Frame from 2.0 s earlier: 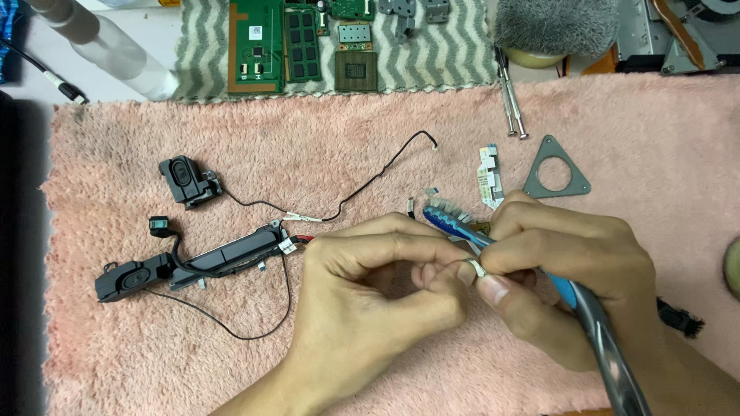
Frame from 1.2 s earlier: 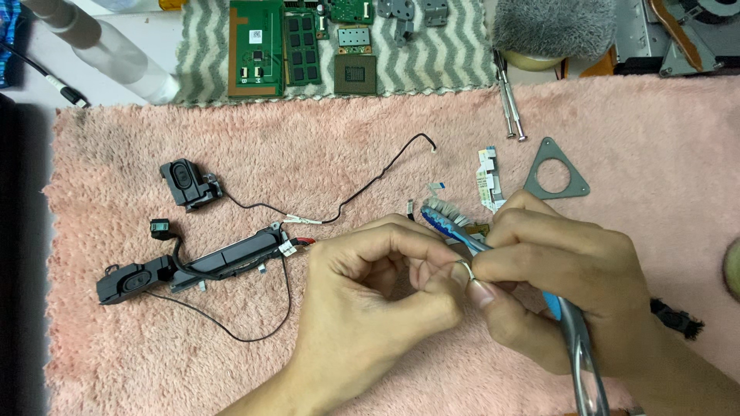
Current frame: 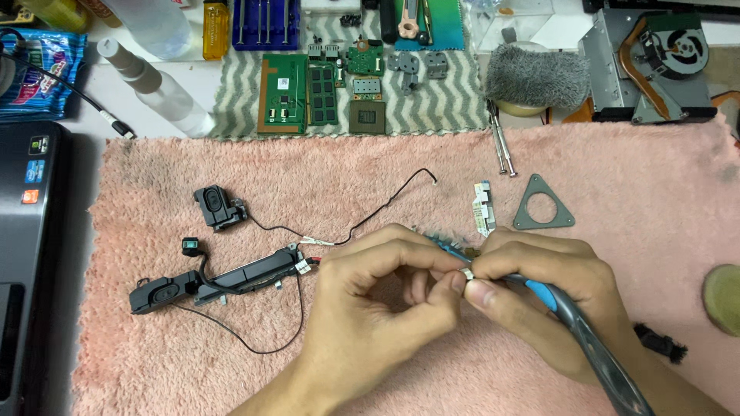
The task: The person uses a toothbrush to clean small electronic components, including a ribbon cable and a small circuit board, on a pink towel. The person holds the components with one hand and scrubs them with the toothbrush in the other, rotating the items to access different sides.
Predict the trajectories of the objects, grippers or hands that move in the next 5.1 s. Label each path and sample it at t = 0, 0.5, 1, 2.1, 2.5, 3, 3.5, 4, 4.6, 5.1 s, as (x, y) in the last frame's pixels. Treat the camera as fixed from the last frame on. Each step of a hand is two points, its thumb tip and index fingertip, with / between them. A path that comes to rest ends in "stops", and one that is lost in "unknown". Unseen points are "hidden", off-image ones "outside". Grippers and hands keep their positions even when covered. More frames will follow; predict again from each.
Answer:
blue and grey toothbrush: (561, 310) (550, 314) (547, 315) (533, 325) (544, 318) (556, 309) (619, 285) (588, 301) (573, 310) (594, 304)
white ribbon cable with black band: (467, 275) (462, 277) (465, 278) (459, 269) (466, 264) (469, 261) (453, 278) (462, 281) (470, 287) (472, 294)
left hand: (461, 281)/(465, 278) (462, 283)/(459, 279) (462, 285)/(459, 280) (464, 287)/(457, 279) (462, 275)/(464, 268) (461, 269)/(459, 261) (444, 256)/(451, 259) (451, 268)/(452, 251) (455, 275)/(458, 257) (450, 266)/(456, 250)
right hand: (469, 287)/(475, 296) (465, 292)/(461, 294) (467, 293)/(464, 292) (468, 287)/(465, 285) (464, 288)/(469, 296) (477, 274)/(470, 268) (542, 237)/(527, 189) (497, 258)/(474, 228) (485, 262)/(468, 225) (498, 262)/(475, 240)

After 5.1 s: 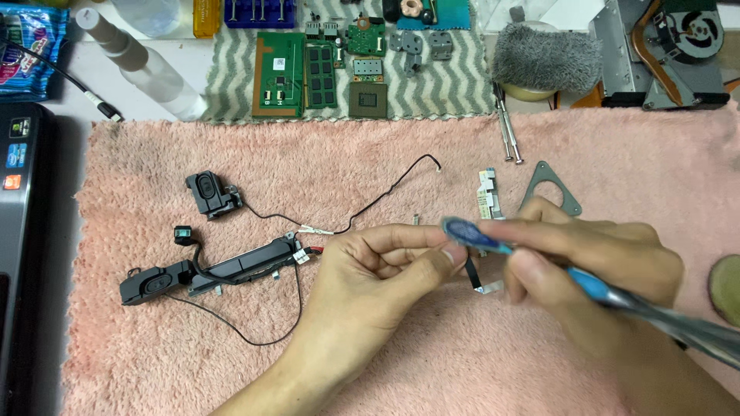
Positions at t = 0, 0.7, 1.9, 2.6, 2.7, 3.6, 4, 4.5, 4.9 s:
blue and grey toothbrush: (610, 296) (611, 285) (627, 269) (592, 297) (598, 302) (597, 282) (598, 278) (610, 303) (602, 289)
white ribbon cable with black band: (479, 284) (481, 252) (473, 260) (461, 197) (473, 199) (434, 207) (420, 204) (430, 194) (433, 212)
left hand: (456, 256)/(462, 239) (462, 269)/(449, 233) (451, 257)/(454, 225) (401, 214)/(414, 196) (407, 218)/(419, 200) (402, 214)/(411, 207) (412, 222)/(387, 192) (403, 214)/(400, 223) (406, 226)/(404, 234)
right hand: (508, 251)/(483, 228) (512, 245)/(476, 213) (532, 217)/(514, 193) (497, 242)/(468, 216) (502, 246)/(478, 218) (508, 233)/(478, 199) (516, 224)/(484, 189) (524, 249)/(486, 207) (517, 231)/(484, 192)

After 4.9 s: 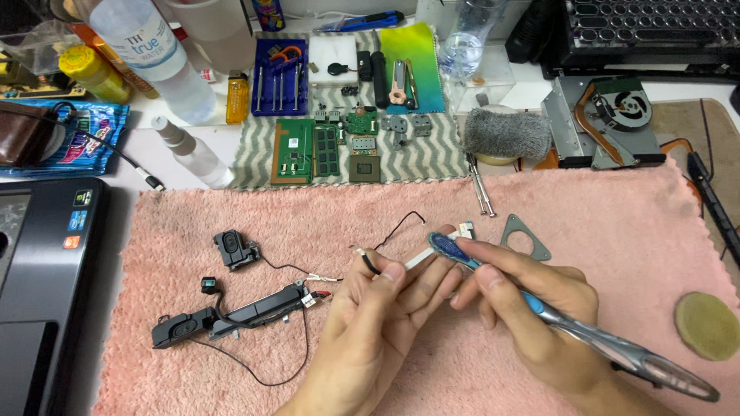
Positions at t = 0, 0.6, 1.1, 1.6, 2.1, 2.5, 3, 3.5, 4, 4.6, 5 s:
blue and grey toothbrush: (555, 319) (568, 295) (556, 306) (555, 299) (566, 309) (532, 334) (529, 337) (535, 337) (569, 319) (542, 314) (554, 307)
white ribbon cable with black band: (416, 259) (407, 248) (403, 244) (429, 253) (436, 238) (454, 246) (432, 236) (410, 225) (414, 230) (427, 248) (425, 260)
left hand: (396, 271)/(394, 277) (377, 262)/(406, 269) (377, 255)/(427, 241) (407, 267)/(416, 274) (424, 272)/(462, 282) (434, 285)/(449, 269) (411, 273)/(434, 259) (394, 261)/(413, 256) (393, 260)/(407, 261) (407, 278)/(401, 297) (405, 283)/(392, 297)
right hand: (485, 272)/(458, 242) (500, 257)/(468, 228) (490, 253)/(468, 222) (499, 243)/(476, 214) (488, 258)/(497, 235) (454, 293)/(454, 270) (465, 297)/(444, 236) (464, 290)/(446, 252) (492, 275)/(465, 241) (471, 280)/(445, 248) (485, 265)/(461, 232)

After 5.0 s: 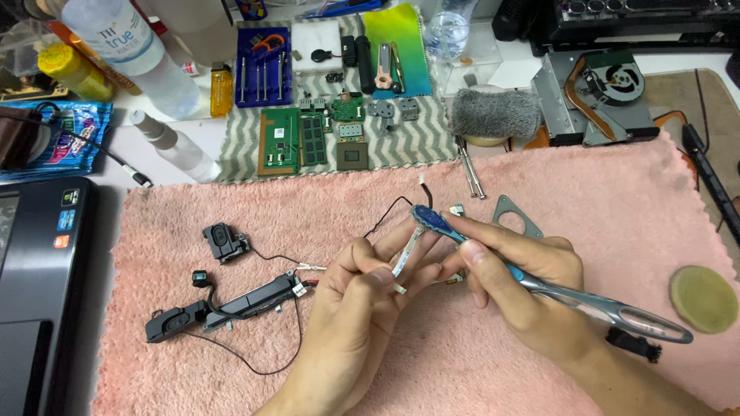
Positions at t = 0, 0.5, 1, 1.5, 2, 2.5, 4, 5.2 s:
blue and grey toothbrush: (541, 287) (542, 289) (542, 281) (550, 286) (545, 276) (530, 276) (517, 222) (584, 259)
white ribbon cable with black band: (410, 245) (399, 247) (374, 267) (379, 275) (387, 284) (385, 272) (479, 226) (475, 217)
small yellow circuit board with white ribbon: (453, 278) (453, 278) (453, 278) (453, 278) (453, 278) (453, 278) (451, 272) (425, 260)
left hand: (392, 269)/(379, 284) (375, 260)/(376, 228) (415, 274)/(409, 222) (413, 279)/(420, 239) (426, 285)/(430, 248) (422, 277)/(385, 250) (454, 303)/(453, 291) (423, 280)/(416, 259)
right hand: (472, 247)/(447, 215) (469, 253)/(437, 222) (469, 263)/(436, 236) (479, 266)/(442, 236) (479, 234)/(457, 203) (450, 262)/(436, 242) (484, 205)/(471, 195) (500, 227)/(487, 196)

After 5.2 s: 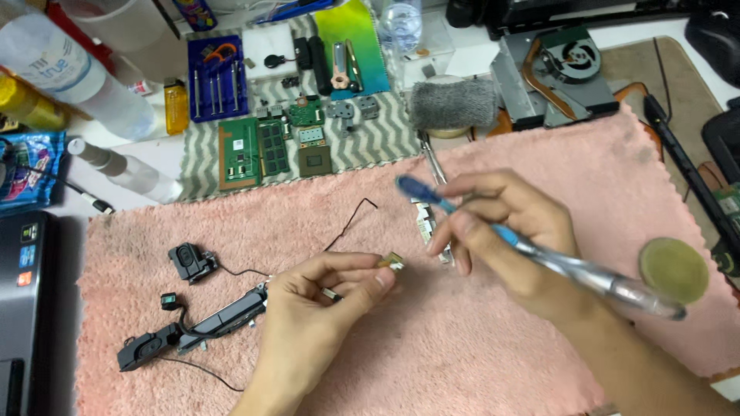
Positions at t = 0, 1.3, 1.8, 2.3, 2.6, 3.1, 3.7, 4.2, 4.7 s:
blue and grey toothbrush: (534, 252) (506, 244) (495, 237) (492, 244) (485, 243) (489, 237) (489, 241) (493, 246) (487, 248)
small yellow circuit board with white ribbon: (388, 263) (382, 306) (387, 318) (389, 326) (387, 326) (388, 320) (393, 297) (389, 293) (395, 278)
left hand: (388, 283)/(381, 263) (396, 302)/(395, 281) (397, 319)/(402, 297) (396, 331)/(407, 297) (401, 333)/(409, 299) (410, 319)/(410, 294) (384, 287)/(397, 269) (372, 277)/(380, 265) (370, 281)/(380, 260)
right hand: (452, 226)/(439, 196) (440, 271)/(433, 267) (430, 275)/(425, 275) (422, 285)/(417, 285) (421, 281)/(413, 282) (427, 274)/(421, 272) (424, 264)/(412, 256) (433, 260)/(420, 254) (431, 267)/(423, 260)

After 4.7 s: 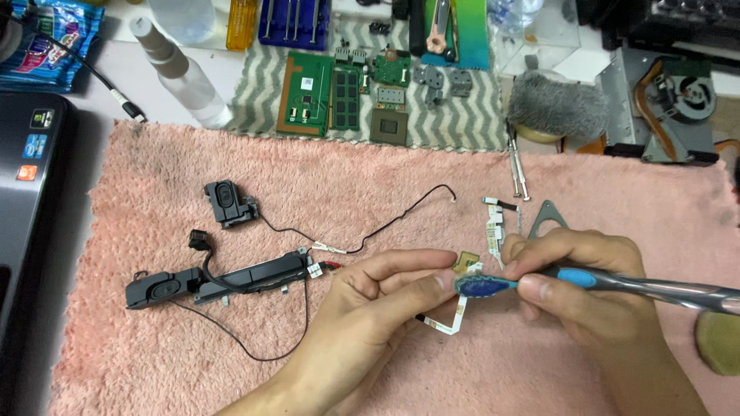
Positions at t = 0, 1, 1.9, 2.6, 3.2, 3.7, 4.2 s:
blue and grey toothbrush: (607, 283) (578, 284) (609, 285) (599, 311) (614, 281) (557, 303) (576, 304)
small yellow circuit board with white ribbon: (465, 283) (471, 301) (475, 299) (448, 258) (425, 240) (431, 260) (450, 269)
left hand: (449, 282)/(457, 260) (463, 307)/(466, 275) (463, 308)/(465, 274) (424, 264)/(429, 242) (402, 247)/(396, 217) (429, 277)/(418, 237) (447, 277)/(464, 273)
right hand: (525, 285)/(513, 274) (492, 283)/(476, 279) (526, 279)/(501, 251) (501, 284)/(492, 272) (552, 247)/(535, 230) (476, 278)/(477, 273) (495, 272)/(483, 257)

